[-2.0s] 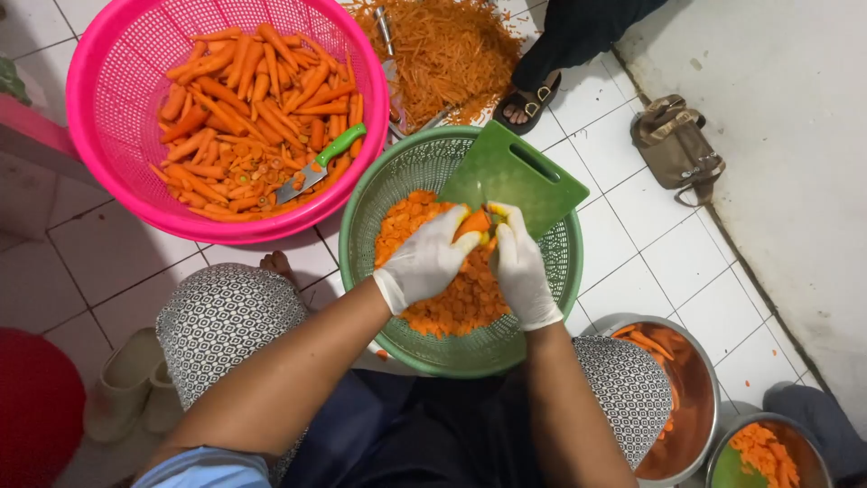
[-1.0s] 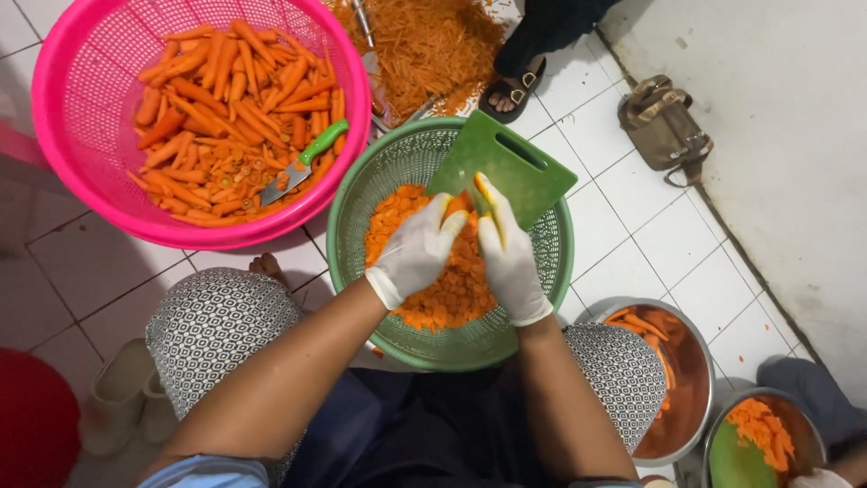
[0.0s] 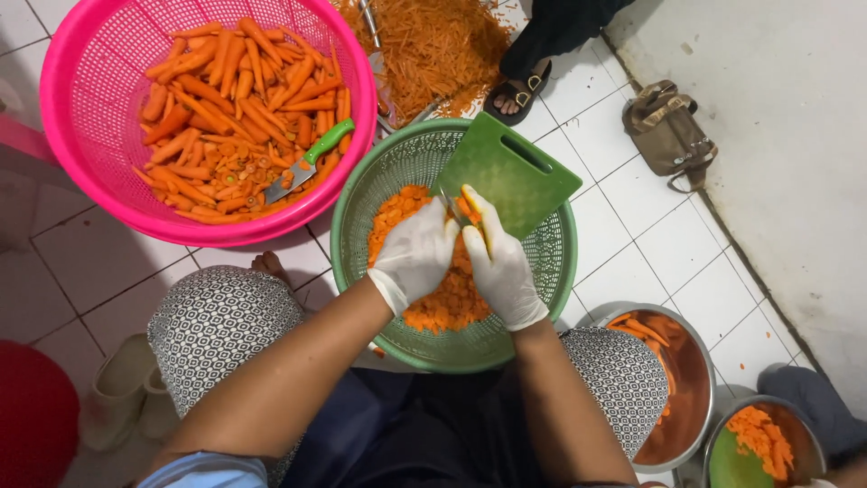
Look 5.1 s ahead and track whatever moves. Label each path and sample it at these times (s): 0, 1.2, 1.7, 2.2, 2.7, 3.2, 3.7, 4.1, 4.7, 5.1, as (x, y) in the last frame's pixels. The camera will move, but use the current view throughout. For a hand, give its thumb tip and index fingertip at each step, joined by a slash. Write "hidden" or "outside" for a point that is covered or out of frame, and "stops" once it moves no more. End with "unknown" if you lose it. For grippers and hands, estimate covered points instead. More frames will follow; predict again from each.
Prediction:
small paring knife: (455, 210) (474, 208) (455, 210) (454, 212) (470, 204) (456, 210) (475, 203) (459, 204) (454, 207) (474, 193)
peeled carrot piece: (463, 209) (473, 244) (468, 215) (462, 210) (469, 239) (468, 212) (460, 207) (471, 202) (461, 198) (470, 225)
left hand: (467, 223)/(457, 216) (478, 262)/(470, 233) (455, 229)/(459, 211) (453, 233)/(454, 219) (476, 253)/(466, 235) (469, 234)/(464, 215) (468, 219)/(457, 212) (468, 226)/(466, 203) (456, 218)/(454, 208) (475, 237)/(467, 215)
right hand: (470, 235)/(463, 194) (479, 219)/(470, 216) (465, 229)/(459, 202) (464, 228)/(460, 186) (473, 217)/(471, 224) (463, 226)/(464, 197) (486, 221)/(479, 183) (467, 223)/(473, 190) (463, 227)/(471, 180) (479, 207)/(478, 205)

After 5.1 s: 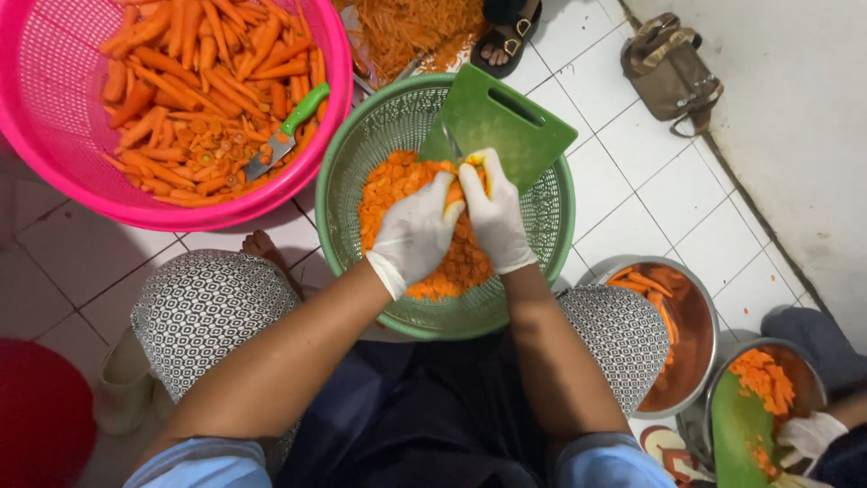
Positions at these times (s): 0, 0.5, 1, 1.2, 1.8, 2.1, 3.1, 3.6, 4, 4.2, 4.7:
small paring knife: (458, 157) (433, 174) (439, 174) (427, 181) (444, 174) (434, 172) (449, 170) (432, 177) (457, 165) (433, 180) (453, 173)
peeled carrot piece: (457, 192) (447, 174) (444, 194) (443, 169) (451, 197) (453, 181) (458, 208) (452, 179) (465, 209) (447, 172) (451, 196)
left hand: (462, 205)/(452, 182) (435, 194)/(436, 171) (455, 202)/(438, 165) (436, 206)/(436, 174) (448, 216)/(446, 188) (443, 208)/(446, 176) (465, 221)/(452, 203) (443, 199)/(437, 184) (459, 221)/(449, 200) (445, 189)/(434, 174) (467, 196)/(458, 192)
right hand: (464, 172)/(463, 170) (444, 194)/(446, 157) (449, 188)/(447, 178) (436, 200)/(438, 151) (448, 186)/(449, 177) (443, 189)/(440, 178) (451, 179)/(453, 190) (441, 191)/(442, 167) (457, 176)/(459, 187) (442, 187)/(443, 155) (464, 169)/(459, 179)

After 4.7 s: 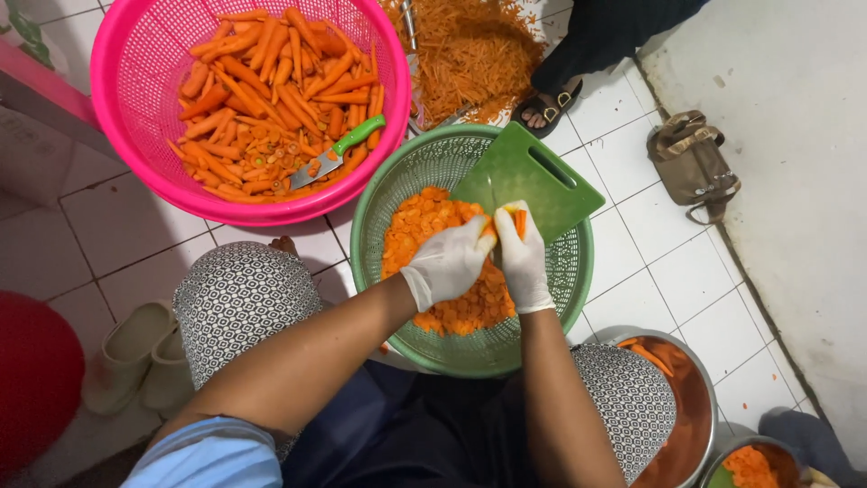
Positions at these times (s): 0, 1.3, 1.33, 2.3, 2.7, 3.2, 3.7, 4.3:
small paring knife: (494, 207) (497, 220) (494, 217) (501, 218) (493, 215) (493, 218) (497, 224) (516, 205)
peeled carrot piece: (489, 228) (494, 222) (493, 221) (497, 225) (487, 219) (491, 230) (491, 247) (486, 215)
left hand: (506, 231)/(496, 226) (497, 235)/(491, 226) (496, 234)/(489, 225) (514, 239)/(507, 236) (488, 225)/(481, 218) (505, 240)/(496, 233) (496, 256)/(484, 258) (490, 224)/(484, 211)
right hand: (505, 205)/(500, 214) (511, 228)/(500, 221) (510, 230)/(501, 215) (509, 224)/(498, 226) (505, 232)/(493, 204) (507, 224)/(495, 218) (501, 231)/(502, 230) (532, 227)/(519, 197)

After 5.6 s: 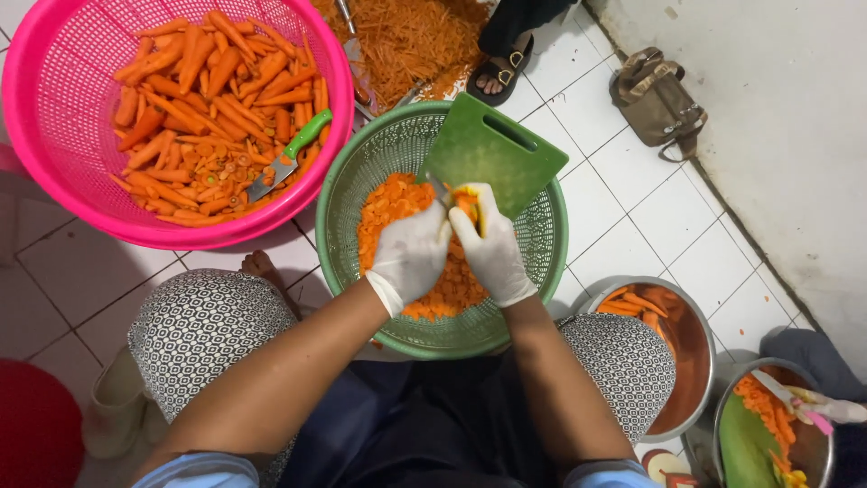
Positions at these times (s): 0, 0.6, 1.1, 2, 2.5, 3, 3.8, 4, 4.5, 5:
small paring knife: (446, 197) (455, 195) (447, 197) (445, 197) (456, 187) (441, 202) (448, 197) (461, 188) (455, 198) (453, 218)
left hand: (446, 225)/(447, 212) (451, 230)/(450, 210) (453, 222)/(446, 208) (454, 218)/(448, 212) (457, 228)/(449, 212) (443, 209)/(445, 205) (452, 216)/(456, 208) (459, 219)/(455, 218) (465, 221)/(468, 211) (434, 235)/(421, 231)
right hand: (453, 216)/(454, 196) (460, 211)/(459, 203) (453, 217)/(455, 189) (452, 217)/(449, 188) (460, 207)/(458, 207) (453, 225)/(450, 181) (458, 216)/(453, 195) (470, 202)/(461, 201) (467, 220)/(457, 196) (461, 228)/(464, 216)

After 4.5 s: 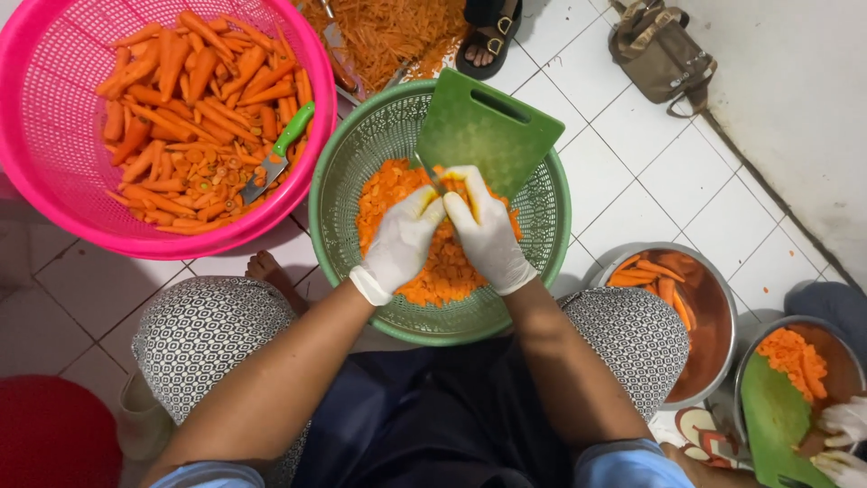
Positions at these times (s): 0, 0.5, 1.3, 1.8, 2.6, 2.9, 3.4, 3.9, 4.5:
small paring knife: (436, 183) (441, 203) (453, 223) (458, 235) (443, 180) (457, 177) (434, 188) (456, 184) (359, 105)
peeled carrot piece: hidden hidden hidden hidden (355, 66) (424, 172) (432, 190) (416, 204) (398, 189)
left hand: (449, 206)/(453, 195) (422, 222)/(409, 219) (192, 169)/(175, 169) (224, 126)/(194, 133) (355, 79)/(357, 79) (429, 183)/(422, 173) (436, 203)/(432, 198) (414, 212)/(413, 198) (392, 220)/(405, 193)
right hand: (450, 205)/(438, 181) (449, 213)/(452, 200) (461, 222)/(467, 225) (464, 232)/(466, 238) (444, 202)/(438, 183) (464, 210)/(457, 142) (443, 206)/(433, 170) (466, 179)/(450, 187) (370, 115)/(360, 136)

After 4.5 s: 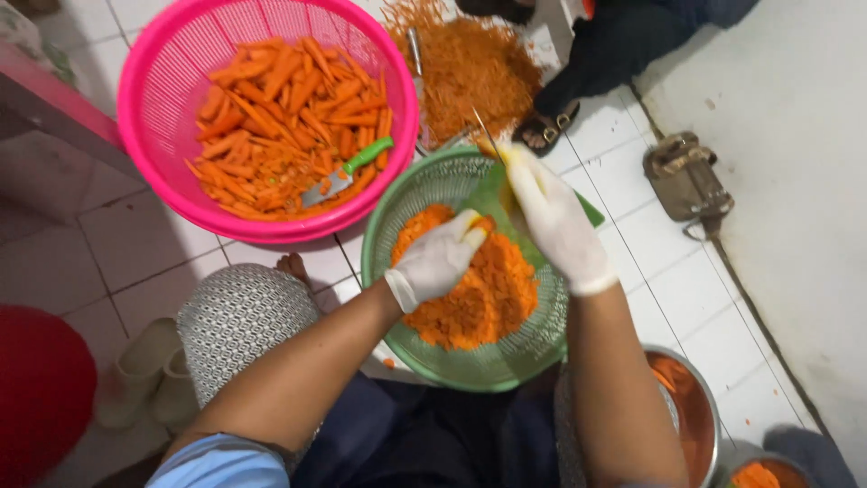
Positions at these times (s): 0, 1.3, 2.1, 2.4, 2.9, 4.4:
small paring knife: (496, 152) (518, 237) (525, 237) stops
peeled carrot piece: (482, 225) (517, 228) (518, 228) (520, 244) (523, 226) (525, 225)
left hand: (470, 250)/(487, 230) (506, 245)/(512, 230) (512, 243)/(506, 236) (523, 254)/(518, 241) (518, 241)/(512, 240) (519, 243)/(519, 231)
right hand: (508, 162)/(483, 175) (525, 255)/(524, 214) (531, 255)/(531, 213) (538, 249)/(529, 233) (533, 250)/(532, 210) (534, 247)/(535, 211)

